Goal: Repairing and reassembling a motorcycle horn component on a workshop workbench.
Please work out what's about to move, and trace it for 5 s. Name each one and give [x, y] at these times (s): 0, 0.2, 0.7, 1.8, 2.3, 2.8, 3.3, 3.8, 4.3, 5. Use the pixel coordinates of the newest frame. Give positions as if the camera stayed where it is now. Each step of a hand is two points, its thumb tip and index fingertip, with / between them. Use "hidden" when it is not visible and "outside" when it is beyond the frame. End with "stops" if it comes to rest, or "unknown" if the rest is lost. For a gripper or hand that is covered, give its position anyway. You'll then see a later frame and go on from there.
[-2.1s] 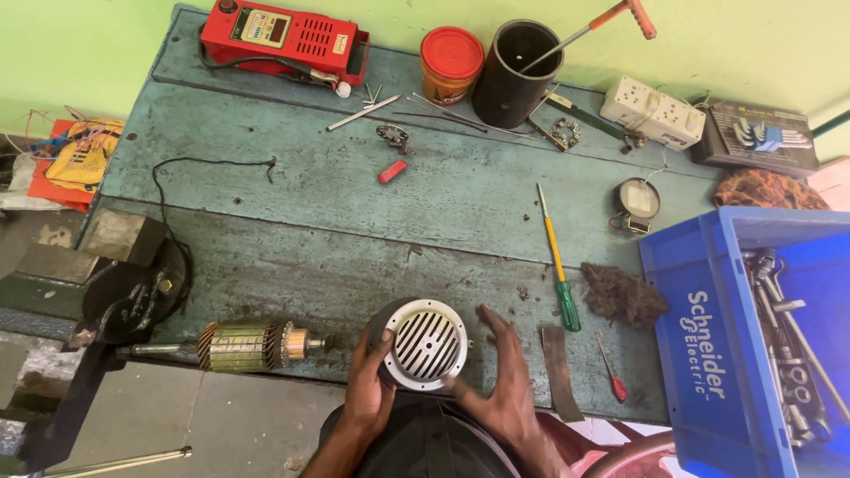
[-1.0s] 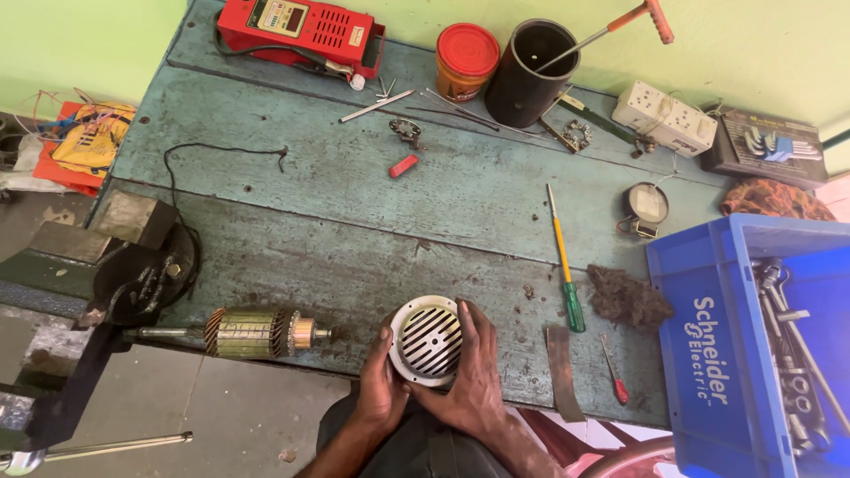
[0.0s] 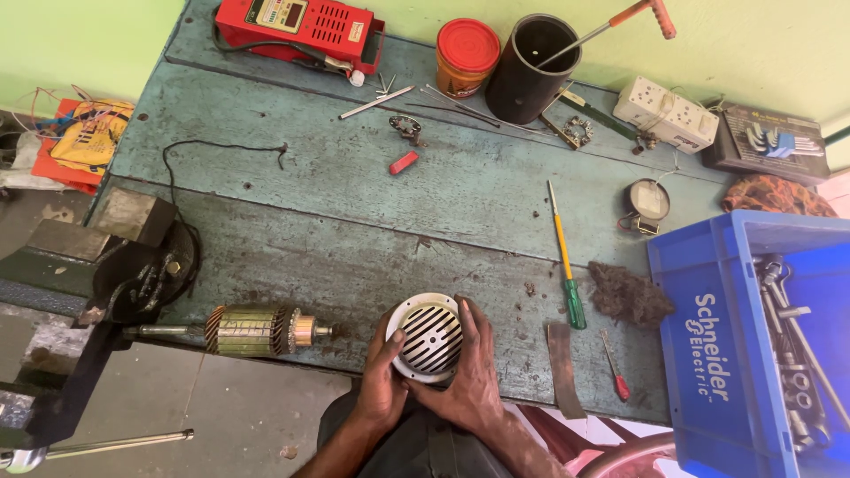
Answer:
round motorcycle horn with slotted silver grille: [428, 337] [428, 338] [422, 337] [413, 350] [421, 348] [424, 346] [424, 348] [422, 348] [418, 345] [425, 353]
left hand: [397, 331]/[409, 306] [406, 334]/[411, 306] [418, 337]/[410, 308] [410, 353]/[402, 324] [419, 353]/[411, 320] [424, 349]/[413, 314] [427, 353]/[414, 315] [420, 350]/[410, 318] [417, 349]/[409, 318] [428, 362]/[415, 316]
right hand: [410, 379]/[466, 303] [411, 379]/[466, 303] [500, 343]/[536, 293] [543, 323]/[544, 313] [500, 322]/[498, 319] [469, 348]/[468, 342] [460, 349]/[457, 343] [542, 296]/[544, 290] [547, 301]/[542, 292] [458, 327]/[457, 320]

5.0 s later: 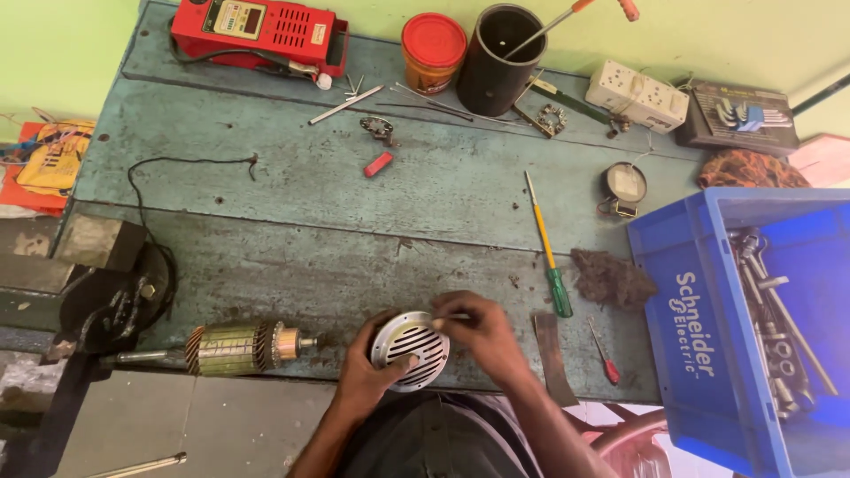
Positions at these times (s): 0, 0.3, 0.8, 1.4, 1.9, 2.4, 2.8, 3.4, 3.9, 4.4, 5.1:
round motorcycle horn with slotted silver grille: [410, 351] [407, 356] [418, 354] [408, 339] [407, 338] [402, 335] [423, 310] [431, 303] [430, 305] [428, 312] [429, 338]
left hand: [415, 360]/[399, 315] [418, 367]/[400, 319] [427, 372]/[412, 317] [409, 340]/[399, 306] [407, 341]/[397, 308] [398, 338]/[383, 311] [424, 319]/[394, 288] [437, 317]/[397, 291] [436, 321]/[396, 295] [437, 326]/[389, 287] [431, 348]/[403, 306]
right hand: [441, 322]/[441, 315] [416, 329]/[417, 323] [429, 330]/[427, 318] [550, 291]/[548, 283] [522, 291]/[526, 284] [500, 305]/[499, 298] [446, 355]/[440, 353] [452, 344]/[448, 339] [453, 343]/[447, 341] [442, 346]/[442, 333] [455, 361]/[458, 347]

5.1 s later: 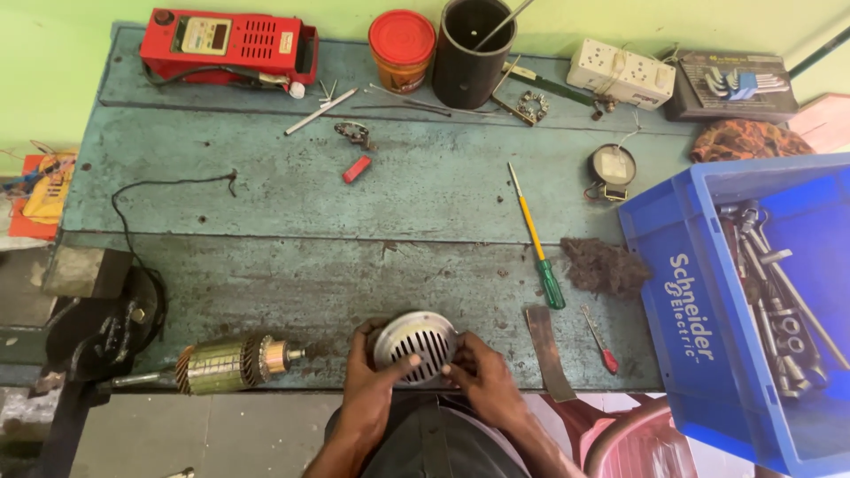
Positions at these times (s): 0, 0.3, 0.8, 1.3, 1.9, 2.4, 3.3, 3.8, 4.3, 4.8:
round motorcycle horn with slotted silver grille: [416, 348] [425, 347] [425, 347] [465, 346] [455, 351] [455, 355] [469, 373] stops
left hand: [416, 358]/[388, 317] [433, 364]/[408, 319] [427, 358]/[402, 321] [467, 259]/[477, 250] [457, 269]/[453, 263] [450, 309]/[453, 312] [463, 342]/[467, 340] [468, 354]/[472, 348] stops
right hand: [445, 368]/[449, 353] [456, 367]/[459, 352] [461, 359]/[462, 345] [498, 358]/[501, 346] [504, 361]/[516, 333] [462, 321]/[465, 317] [474, 348]/[480, 342] [476, 360]/[483, 350] stops

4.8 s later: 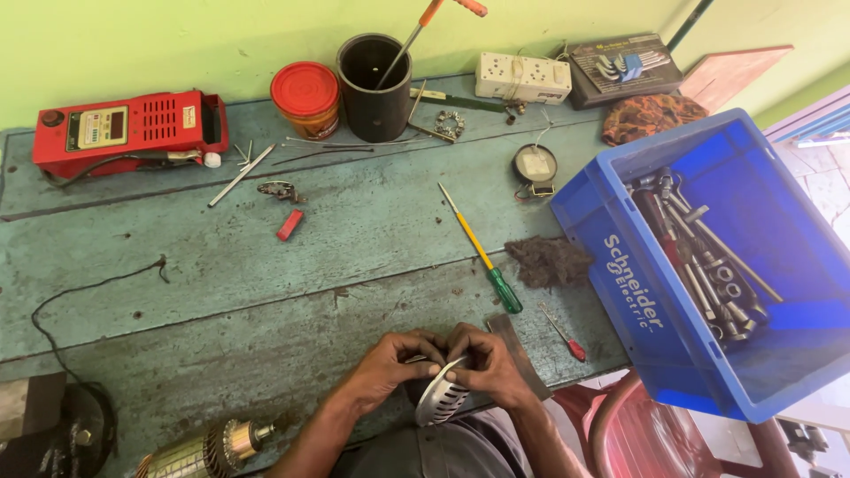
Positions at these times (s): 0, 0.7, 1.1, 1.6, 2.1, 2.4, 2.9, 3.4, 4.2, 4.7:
round motorcycle horn with slotted silver grille: [440, 390] [438, 393] [437, 388] [422, 356] [398, 322] [400, 316] stops
yellow screwdriver with green handle: [481, 252] [481, 252] [481, 252] [481, 252] [481, 252] [491, 251] [479, 384] [488, 382] [493, 378] [497, 374]
left hand: [438, 373]/[442, 365] [432, 366]/[436, 361] [424, 366]/[431, 357] [429, 349]/[417, 322] [411, 322]/[392, 300] [413, 317]/[392, 295] [421, 306]/[395, 301] [424, 308]/[397, 299] [422, 311]/[395, 305] [423, 310]/[397, 306]
right hand: [448, 378]/[453, 366] [444, 375]/[451, 362] [439, 369]/[445, 358] [422, 329]/[425, 321] [435, 291]/[447, 265] [505, 284]/[511, 266] [511, 436]/[515, 409] [519, 434]/[518, 404] [522, 423]/[521, 393] [525, 419]/[524, 387]

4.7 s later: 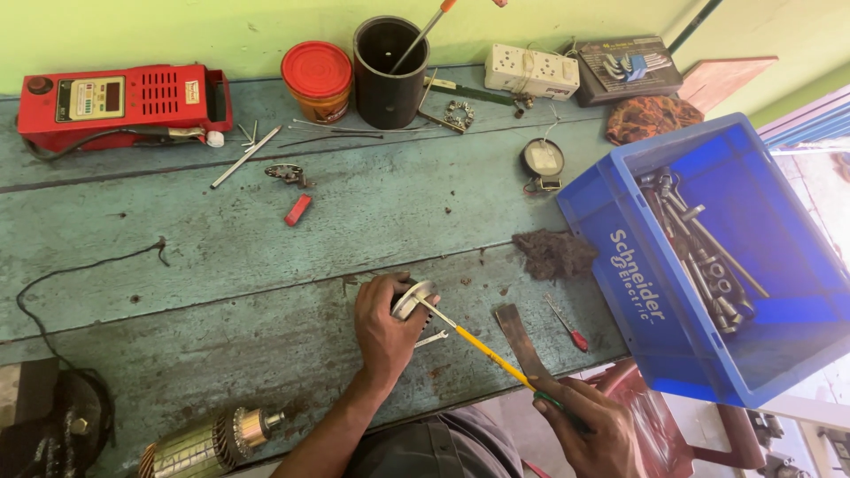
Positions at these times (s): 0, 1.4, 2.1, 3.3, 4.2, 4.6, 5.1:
round motorcycle horn with slotted silver grille: [413, 301] [418, 298] [415, 295] [414, 311] [392, 302] [390, 306] [405, 335]
yellow screwdriver with green handle: [502, 362] [516, 350] [514, 347] [513, 350] [541, 301] [450, 269] [411, 276]
left hand: [437, 298]/[410, 293] [438, 298]/[412, 290] [437, 296]/[413, 288] [411, 279]/[417, 279] [403, 287]/[377, 271] [402, 295]/[370, 279] [372, 319]/[380, 311]
right hand: [536, 406]/[535, 376] [544, 384]/[557, 380] [553, 373]/[561, 360] [547, 380]/[555, 365] [543, 358]/[543, 347] [428, 295]/[426, 294] [410, 322]/[414, 310]

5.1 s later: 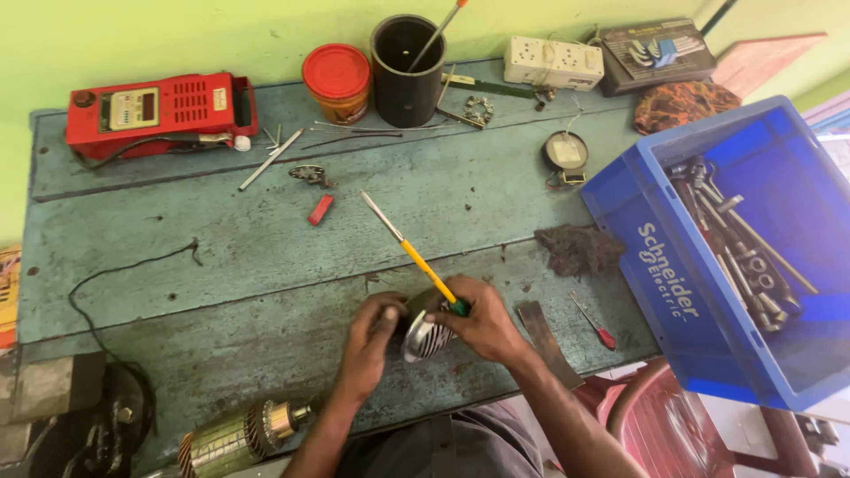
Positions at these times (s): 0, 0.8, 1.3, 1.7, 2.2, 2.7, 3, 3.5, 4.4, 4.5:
round motorcycle horn with slotted silver grille: [425, 331] [444, 344] [513, 358] [520, 364] [513, 365] [516, 363] [514, 360] [518, 352] stops
yellow screwdriver with green handle: [429, 272] [485, 303] [550, 319] [555, 319] [556, 320] [562, 316] [561, 314] [563, 310] stops
left hand: [392, 315]/[400, 307] [443, 338]/[449, 331] [486, 276]/[490, 267] [492, 275]/[494, 269] [512, 356]/[516, 353] [515, 355]/[520, 350] [516, 359]/[523, 350] [518, 349]/[523, 342] [523, 341]/[525, 336] [523, 342]/[525, 336]
right hand: [430, 318]/[434, 306] [452, 348]/[469, 335] [521, 365]/[558, 360] [526, 368]/[558, 361] [524, 369]/[551, 359] [525, 367]/[550, 356] [526, 365]/[552, 355] [531, 356]/[560, 350] [531, 352]/[556, 343] [530, 353]/[550, 341]

